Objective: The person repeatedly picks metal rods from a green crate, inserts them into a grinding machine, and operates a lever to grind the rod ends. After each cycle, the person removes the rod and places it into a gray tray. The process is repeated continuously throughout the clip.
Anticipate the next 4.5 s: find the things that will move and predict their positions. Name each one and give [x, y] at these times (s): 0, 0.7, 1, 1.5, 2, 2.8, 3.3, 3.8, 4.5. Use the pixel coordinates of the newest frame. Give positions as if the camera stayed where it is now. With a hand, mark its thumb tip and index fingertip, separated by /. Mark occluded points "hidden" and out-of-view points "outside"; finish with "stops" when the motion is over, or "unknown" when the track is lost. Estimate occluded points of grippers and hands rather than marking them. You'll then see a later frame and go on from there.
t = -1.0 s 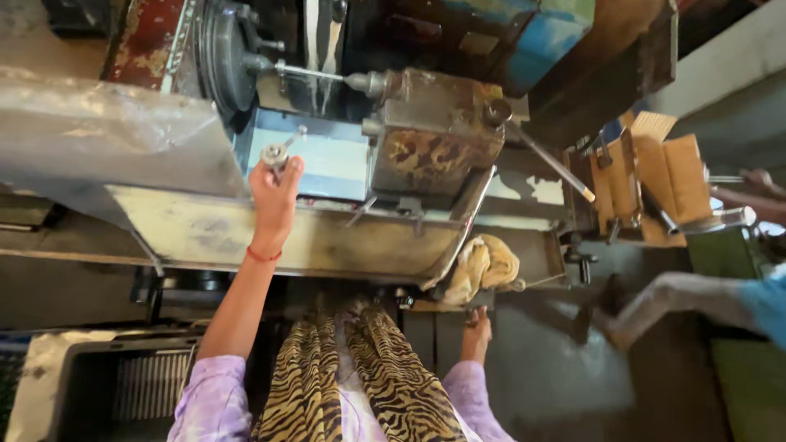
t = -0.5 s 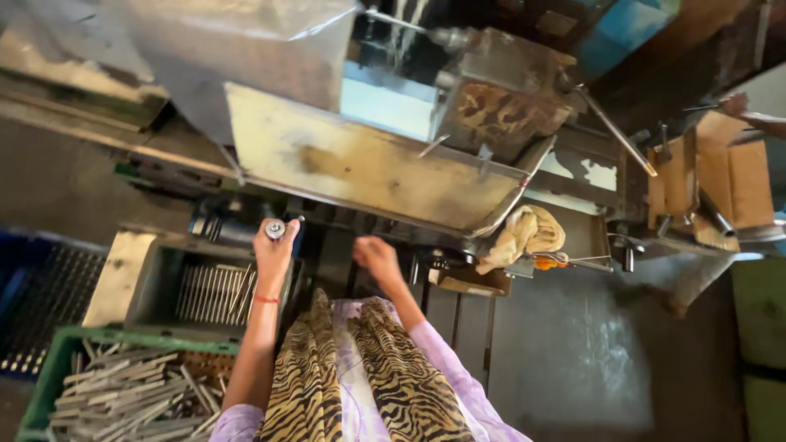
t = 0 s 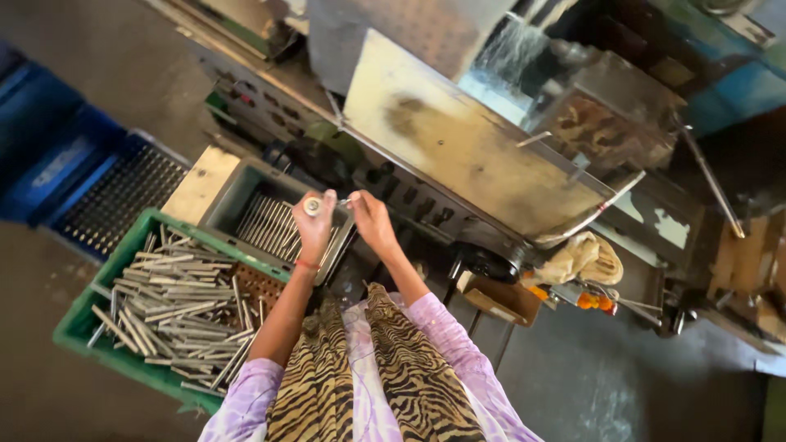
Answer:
metal ring clamp with screw: [312, 206] [295, 176] [357, 180] [388, 211] [337, 228] [344, 254] [351, 229] [363, 239] [379, 232]
steel rod: [312, 210] [303, 203] [286, 241] [286, 241] [286, 241] hidden hidden hidden hidden
steel rod: hidden hidden hidden [237, 288] [279, 243] [334, 260] [331, 267] [352, 255] [369, 251]
small metal key wrench: [349, 203] [329, 188] [391, 194] [415, 226] [369, 236] [365, 249] [379, 240] [399, 254] [416, 249]
left hand: [333, 189]/[323, 210] [313, 196]/[313, 206] [317, 241]/[320, 242] [247, 288]/[235, 293] [288, 242]/[288, 241] [349, 262]/[341, 246] [366, 232]/[362, 232] [383, 247]/[376, 235] [396, 238]/[392, 233]
right hand: [351, 188]/[345, 202] [322, 181]/[320, 178] [383, 192]/[385, 185] [409, 223]/[410, 219] [359, 234]/[362, 227] [369, 235]/[358, 250] [374, 241]/[385, 236] [399, 257]/[401, 247] [417, 258]/[437, 270]

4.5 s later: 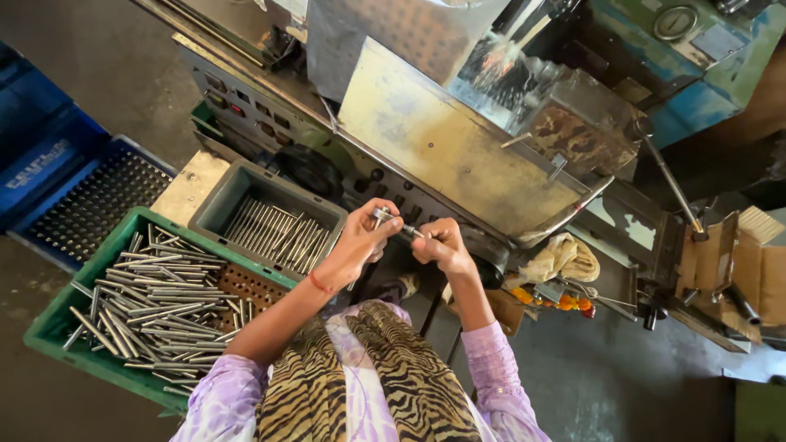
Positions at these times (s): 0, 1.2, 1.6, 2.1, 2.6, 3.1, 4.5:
metal ring clamp with screw: [382, 216] [263, 242] [348, 171] [508, 102] hidden hidden hidden
steel rod: [372, 233] [279, 267] [352, 207] [486, 137] [513, 81] [506, 83] [510, 69]
small metal key wrench: [416, 233] [450, 268] [559, 250] [555, 260] hidden hidden hidden
left hand: [399, 221]/[394, 216] [258, 227]/[264, 241] [347, 157]/[343, 173] [518, 106]/[515, 105] [532, 36]/[511, 37] [526, 36]/[511, 37] [521, 33]/[512, 26]
right hand: [418, 240]/[437, 254] [439, 257]/[449, 269] [555, 237]/[578, 238] [553, 242]/[555, 253] [672, 238]/[661, 238] [699, 187]/[688, 208] [697, 195]/[685, 214]

